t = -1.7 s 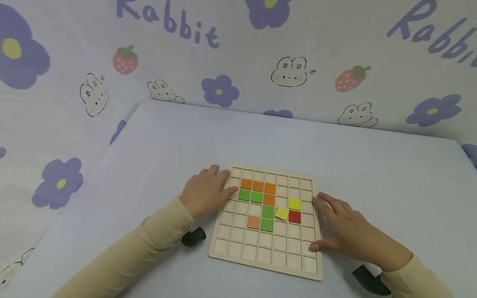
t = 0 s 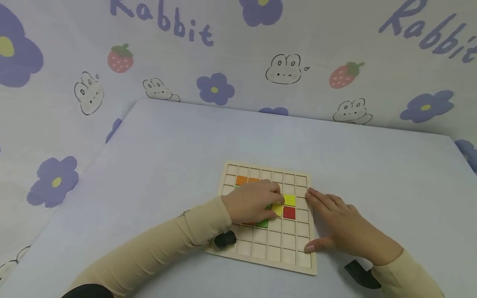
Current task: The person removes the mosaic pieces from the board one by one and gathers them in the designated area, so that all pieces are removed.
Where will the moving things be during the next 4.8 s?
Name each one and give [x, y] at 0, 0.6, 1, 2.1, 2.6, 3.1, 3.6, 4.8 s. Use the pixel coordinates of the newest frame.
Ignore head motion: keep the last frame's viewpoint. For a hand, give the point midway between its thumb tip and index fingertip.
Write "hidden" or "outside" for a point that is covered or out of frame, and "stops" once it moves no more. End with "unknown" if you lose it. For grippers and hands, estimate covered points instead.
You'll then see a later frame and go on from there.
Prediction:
yellow square tile: [278, 210] [278, 211] [267, 202] [204, 181] [207, 181] stops
left hand: [280, 206] [280, 206] [270, 199] [211, 178] [215, 179] [216, 182] [231, 176] [294, 195]

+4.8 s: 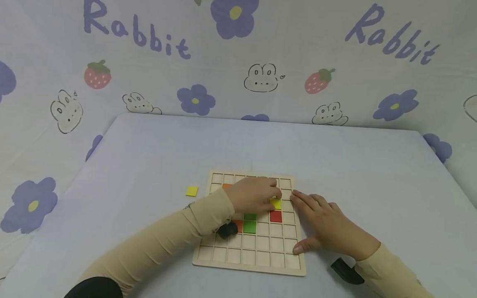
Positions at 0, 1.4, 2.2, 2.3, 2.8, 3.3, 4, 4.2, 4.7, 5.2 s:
yellow square tile: [277, 204] [275, 203] [222, 185] [214, 184] [182, 181] [175, 186] stops
left hand: [278, 199] [279, 201] [233, 183] [225, 181] [195, 179] [188, 183] [187, 184] [190, 183] [224, 181] [258, 190]

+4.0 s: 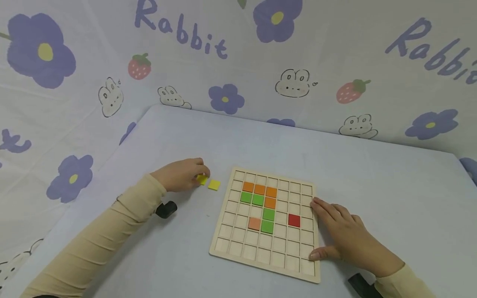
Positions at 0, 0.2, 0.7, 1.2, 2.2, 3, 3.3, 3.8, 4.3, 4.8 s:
red square tile: [294, 220] [294, 220] [294, 220] [294, 220] [297, 220] [296, 220] [291, 215] [239, 185] [199, 177] [187, 175]
left hand: [211, 179] [214, 178] [248, 179] [281, 192] [302, 221] [300, 219] [296, 214] [246, 185] [210, 178] [199, 174]

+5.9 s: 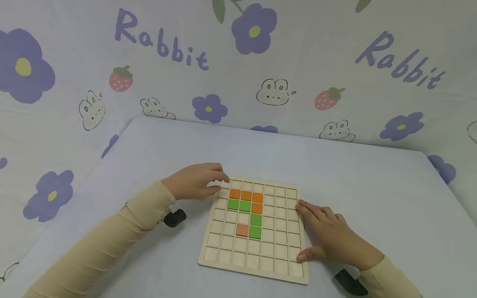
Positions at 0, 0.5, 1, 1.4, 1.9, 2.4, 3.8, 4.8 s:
orange square tile: [235, 195] [235, 195] [236, 194] [236, 194] [236, 194] [233, 192] [164, 182] [159, 184]
left hand: [229, 183] [245, 187] [244, 190] [243, 191] [243, 192] [242, 194] [179, 182] [175, 183]

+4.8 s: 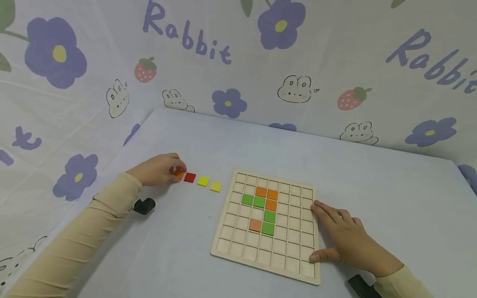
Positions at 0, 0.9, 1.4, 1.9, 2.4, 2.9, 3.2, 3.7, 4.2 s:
green square tile: [247, 199] [247, 199] [247, 199] [248, 198] [249, 198] [248, 197] [247, 197] [241, 194] [212, 178]
left hand: [192, 175] [218, 170] [248, 183] [257, 198] [257, 198] [256, 199] [255, 200] [248, 194] [222, 180]

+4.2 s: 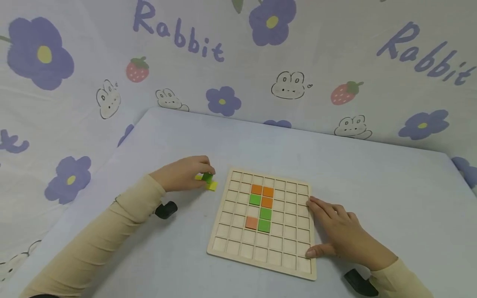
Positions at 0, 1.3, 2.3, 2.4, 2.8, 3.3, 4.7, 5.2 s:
green square tile: [207, 176] [164, 171] stops
orange square tile: [256, 190] [256, 190] [256, 190] [256, 190] [256, 190] [257, 189] [253, 190] [243, 189]
left hand: [217, 178] [176, 171] [221, 166] [226, 167] [245, 177] [261, 188] [260, 191] [251, 188]

